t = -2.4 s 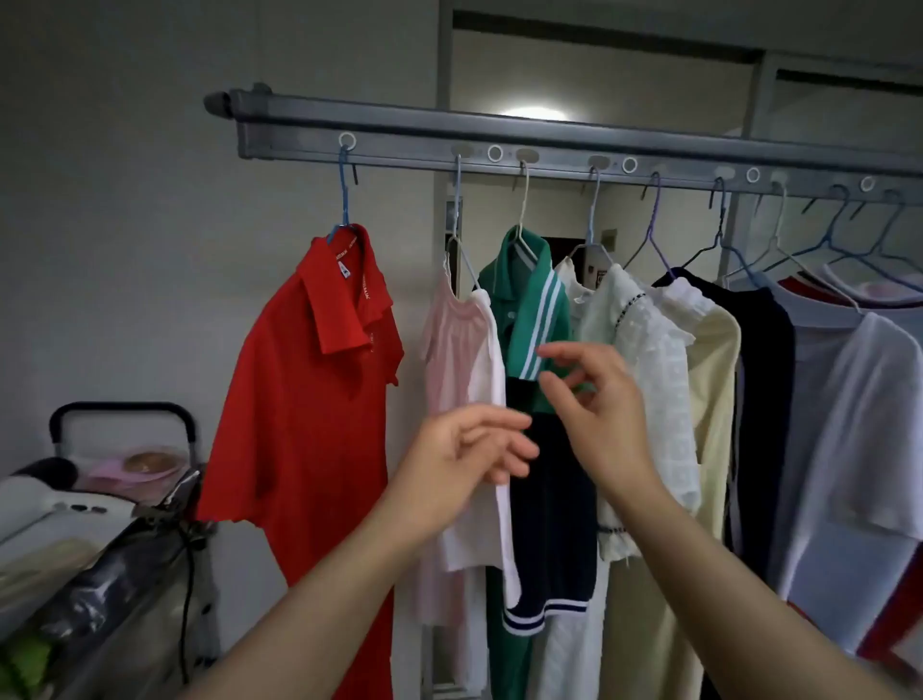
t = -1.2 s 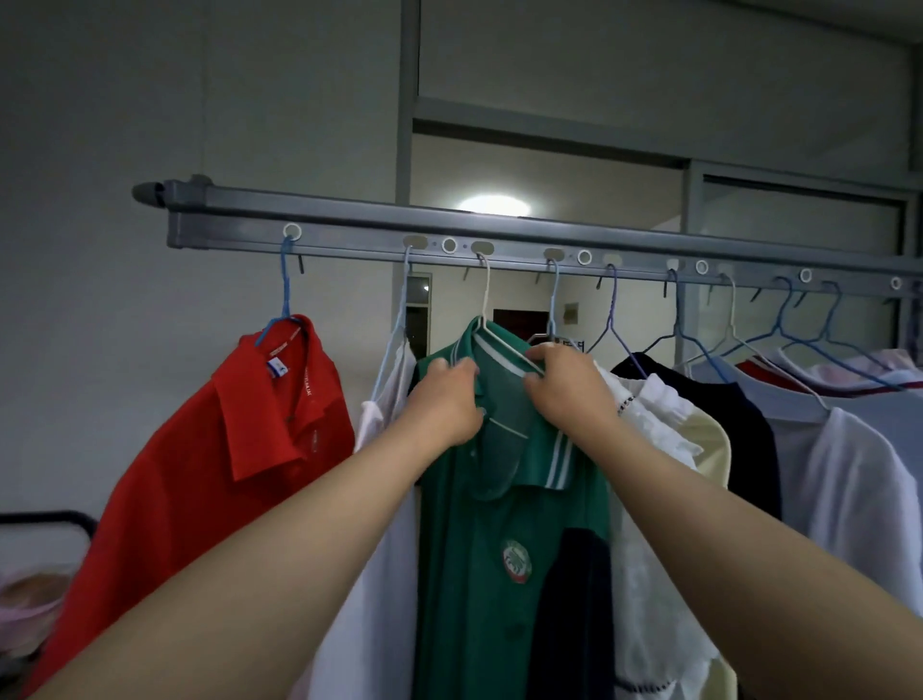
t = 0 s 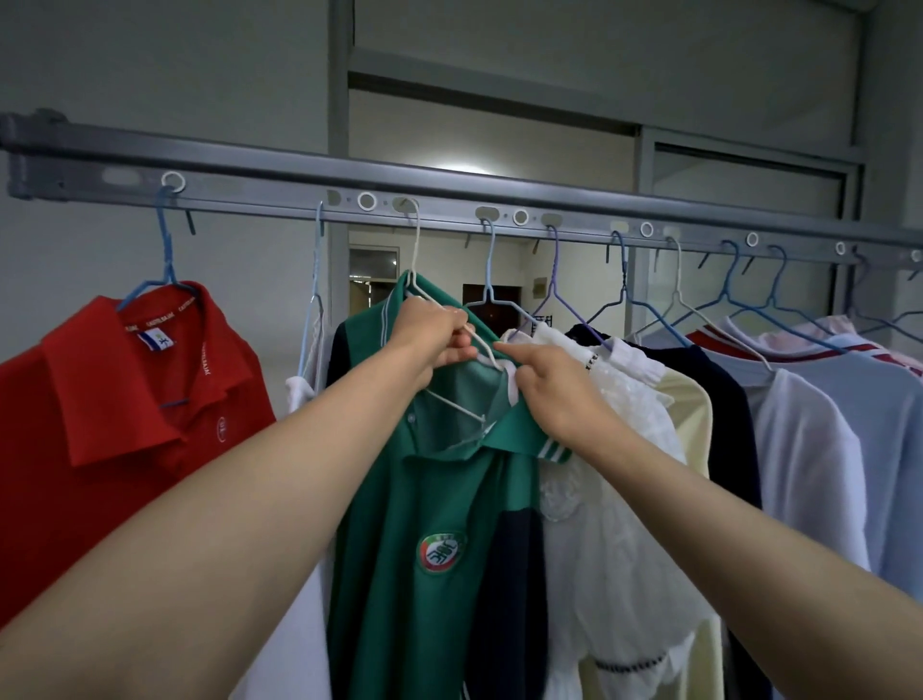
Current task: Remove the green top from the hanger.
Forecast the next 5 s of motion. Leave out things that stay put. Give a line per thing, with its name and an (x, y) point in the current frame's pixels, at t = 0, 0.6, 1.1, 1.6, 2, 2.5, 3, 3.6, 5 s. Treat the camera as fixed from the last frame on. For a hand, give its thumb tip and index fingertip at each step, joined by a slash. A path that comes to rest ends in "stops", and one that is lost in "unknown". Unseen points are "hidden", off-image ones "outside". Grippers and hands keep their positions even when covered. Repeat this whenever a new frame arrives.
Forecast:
green polo shirt: (433, 527) (465, 526) (480, 578) (503, 653) (503, 639) (470, 662) (443, 649) outside outside
white wire hanger: (440, 325) (457, 307) (471, 350) (470, 409) (469, 399) (448, 416) (439, 402) (509, 580) outside
left hand: (461, 319)/(467, 323) (474, 295)/(483, 301) (498, 329)/(495, 327) (460, 412)/(440, 406) (424, 394)/(409, 349) (415, 376)/(417, 369) (387, 359)/(391, 349) (450, 475)/(452, 477) (520, 569)/(508, 593)
right hand: (523, 365)/(491, 341) (516, 390)/(491, 318) (543, 416)/(524, 341) (571, 444)/(520, 437) (574, 464)/(548, 450) (596, 482)/(530, 439) (579, 540)/(504, 481) (477, 490)/(452, 484) (812, 590)/(840, 628)

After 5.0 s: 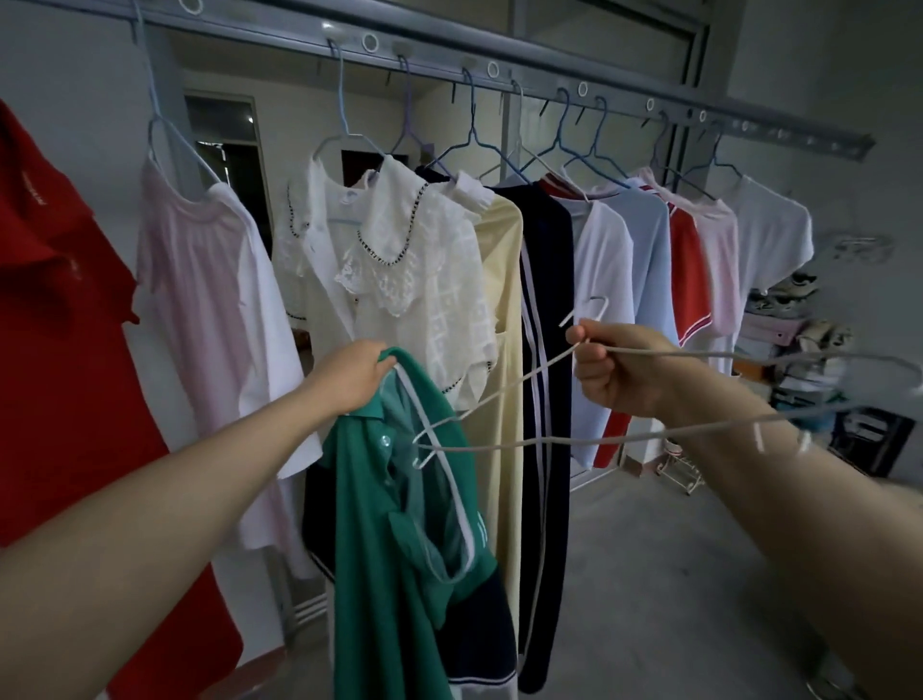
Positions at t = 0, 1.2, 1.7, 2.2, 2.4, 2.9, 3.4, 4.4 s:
green polo shirt: (401, 563) (398, 567) (396, 547) (406, 515) (407, 502) (401, 521) (411, 544) (335, 538)
white wire hanger: (649, 390) (467, 424) (434, 384) (446, 349) (450, 350) (449, 361) (413, 365) (362, 350)
left hand: (393, 354)/(386, 373) (383, 388)/(387, 398) (310, 416)/(342, 392) (310, 397)/(313, 397) (297, 379)/(307, 378) (280, 369)/(297, 352) (329, 334)/(316, 351) (335, 373)/(333, 371)
right hand: (574, 324)/(580, 334) (495, 357)/(483, 393) (479, 323)/(479, 348) (498, 302)/(495, 327) (503, 299)/(504, 320) (469, 318)/(482, 329) (419, 323)/(435, 340) (369, 310)/(379, 333)

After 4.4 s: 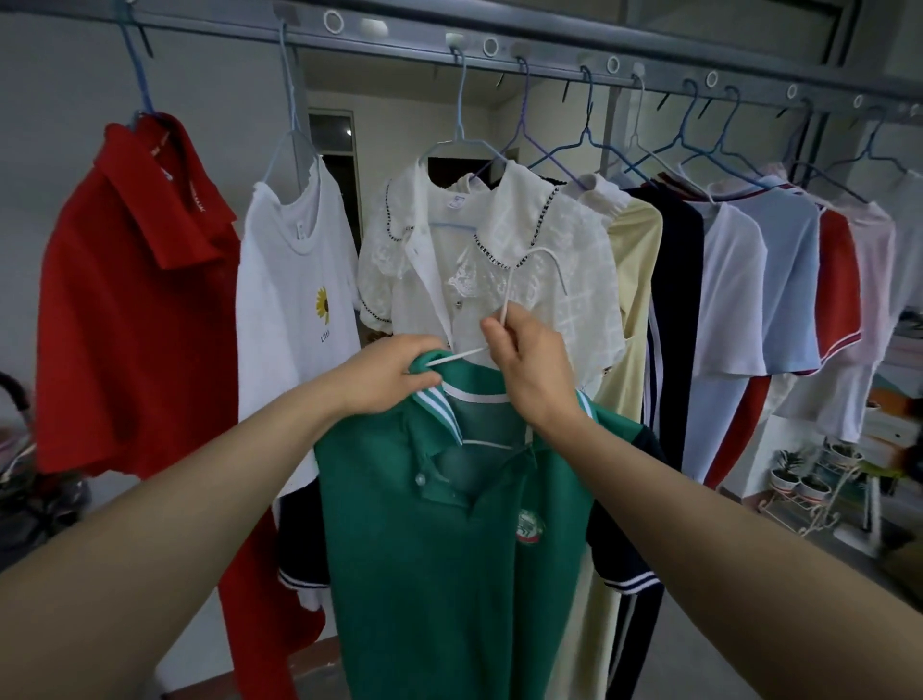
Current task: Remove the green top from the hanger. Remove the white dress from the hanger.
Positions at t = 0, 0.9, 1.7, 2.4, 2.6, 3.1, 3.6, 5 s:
green polo shirt: (454, 556) (321, 484) (339, 320) (394, 323) stops
white wire hanger: (490, 361) (361, 278) (342, 119) (380, 75) (374, 135) stops
white lace-collar dress: (483, 296) (483, 296) (483, 296) (543, 237) (547, 250) (585, 242) (593, 227) (579, 472)
light blue wire hanger: (461, 159) (461, 159) (461, 159) (461, 159) (461, 159) (465, 155) (463, 150) (522, 325)
left hand: (445, 379)/(445, 378) (285, 294)/(324, 310) (334, 140)/(343, 144) (389, 165)/(389, 125) (488, 209)/(487, 231) (491, 156)/(476, 130) (481, 121)/(463, 107) (499, 294)/(513, 289)
right hand: (485, 318)/(493, 341) (433, 286)/(433, 297) (473, 213)/(473, 167) (510, 187)/(494, 157) (495, 202)/(482, 185) (555, 200)/(524, 161) (515, 170)/(540, 165) (658, 355)/(665, 358)

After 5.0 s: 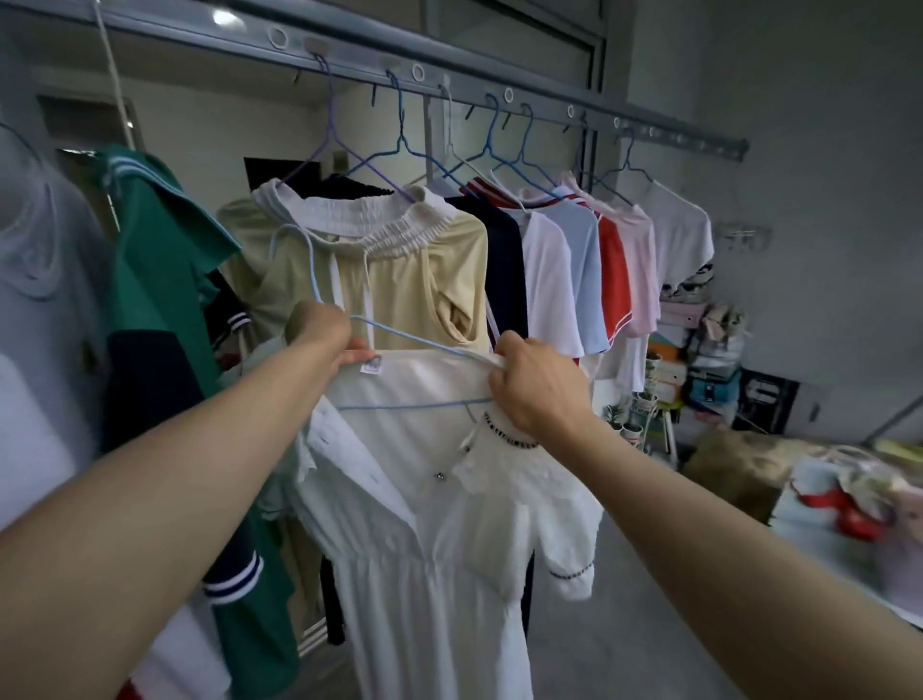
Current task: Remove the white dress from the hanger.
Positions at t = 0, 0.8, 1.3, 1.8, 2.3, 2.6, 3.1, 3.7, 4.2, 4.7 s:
white lace-collar dress: (440, 520) (472, 523) (489, 538) (488, 530) (481, 527) (517, 521) (547, 516) (560, 524) (531, 525) (468, 533)
light blue wire hanger: (368, 346) (322, 461) (327, 445) (371, 393) (443, 384) (480, 371) (519, 331) (572, 370) (545, 360) (477, 356)
left hand: (335, 317)/(350, 310) (328, 444)/(350, 434) (338, 398)/(344, 423) (384, 348)/(396, 370) (428, 364)/(436, 390) (444, 463)/(446, 445) (494, 452)/(492, 430) (440, 399)/(447, 400) (397, 378)/(416, 379) (423, 374)/(445, 375)
right hand: (501, 361)/(508, 363) (481, 370)/(467, 371) (481, 403)/(463, 379) (469, 360)/(445, 344) (459, 336)/(517, 352) (507, 313)/(546, 334) (545, 277)/(577, 302) (607, 330)/(641, 344) (573, 325)/(608, 347) (492, 319)/(524, 346)

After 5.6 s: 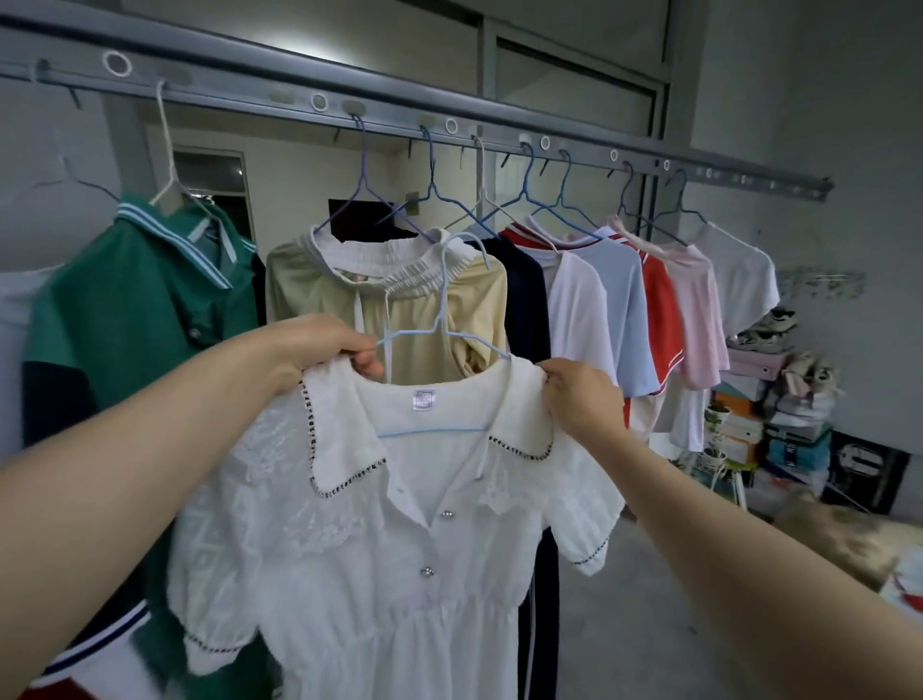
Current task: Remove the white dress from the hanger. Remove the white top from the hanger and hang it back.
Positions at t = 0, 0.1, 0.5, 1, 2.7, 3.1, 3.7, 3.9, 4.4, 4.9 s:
white lace-collar dress: (411, 548) (417, 540) (469, 533) (590, 518) (188, 436) (271, 386) (294, 397) (340, 316) stops
light blue wire hanger: (437, 361) (449, 354) (526, 346) (619, 319) (220, 179) (269, 168) (285, 200) stops
beige drawstring pants: (389, 310) (389, 310) (389, 310) (389, 310) (389, 310) (422, 369) (440, 373) (434, 377) (385, 389) (361, 404)
navy track pants with white stripes: (526, 310) (526, 310) (526, 310) (526, 310) (526, 310) (526, 310) (526, 310) (526, 310) (473, 389) (469, 394)
left hand: (373, 347)/(358, 359) (383, 343)/(369, 357) (470, 354)/(476, 363) (577, 338)/(595, 346) (203, 202)/(210, 202) (257, 202)/(253, 207) (273, 227)/(273, 229) (373, 231)/(423, 192) (356, 264)/(382, 282) (339, 252)/(368, 275)
right hand: (557, 378)/(532, 368) (551, 373)/(538, 350) (549, 351)/(567, 312) (571, 372)/(567, 357) (389, 294)/(399, 249) (424, 264)/(406, 224) (440, 254)/(445, 222) (429, 240)/(409, 245) (519, 290)/(516, 234) (518, 289)/(506, 294)

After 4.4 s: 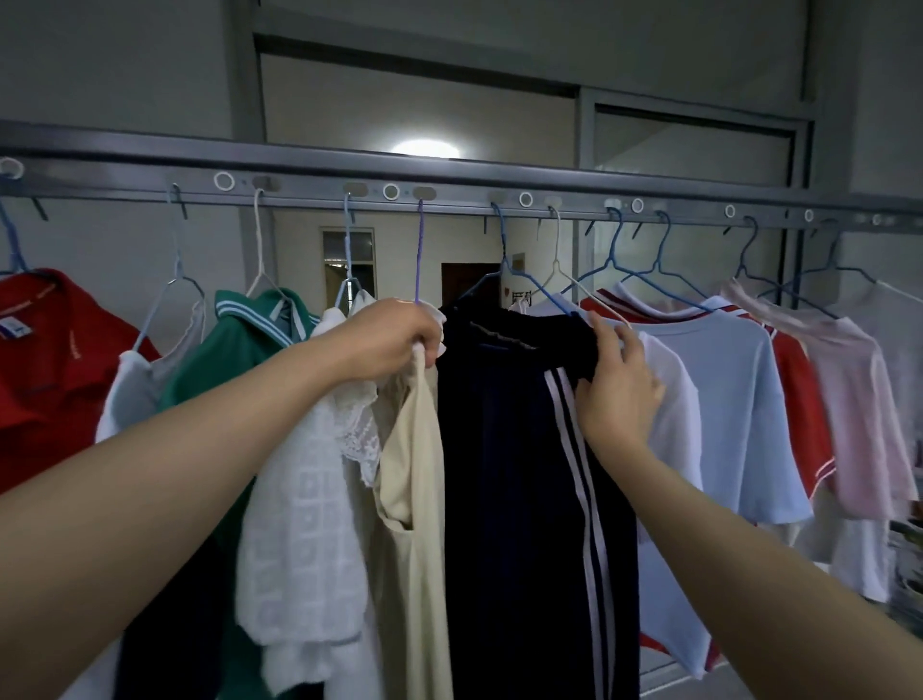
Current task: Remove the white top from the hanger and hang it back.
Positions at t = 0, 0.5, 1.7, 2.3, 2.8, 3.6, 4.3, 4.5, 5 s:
beige drawstring pants: (415, 505) (393, 517) (533, 530) stops
navy track pants with white stripes: (534, 505) (537, 507) (596, 489) stops
white short-sleeved top: (668, 426) (668, 426) (692, 471) (750, 448) (720, 456) (711, 460) (650, 436) (654, 429) (649, 439)
white wire hanger: (562, 284) (562, 284) (562, 284) (594, 280) (595, 279) (608, 271) (587, 277) (587, 274) (566, 282)
left hand: (404, 352)/(429, 372) (387, 339)/(417, 363) (593, 337)/(613, 359) (650, 311)/(672, 309) (660, 310)/(671, 311) (671, 290)/(677, 295) (626, 317)/(630, 309) (625, 325)/(628, 310) (606, 324)/(617, 325)
right hand: (599, 380)/(596, 314) (599, 378)/(585, 383) (670, 358)/(665, 320) (678, 319)/(685, 336) (704, 322)/(703, 335) (724, 320)/(709, 354) (654, 358)/(641, 375) (653, 358)/(633, 360) (652, 349)/(635, 376)

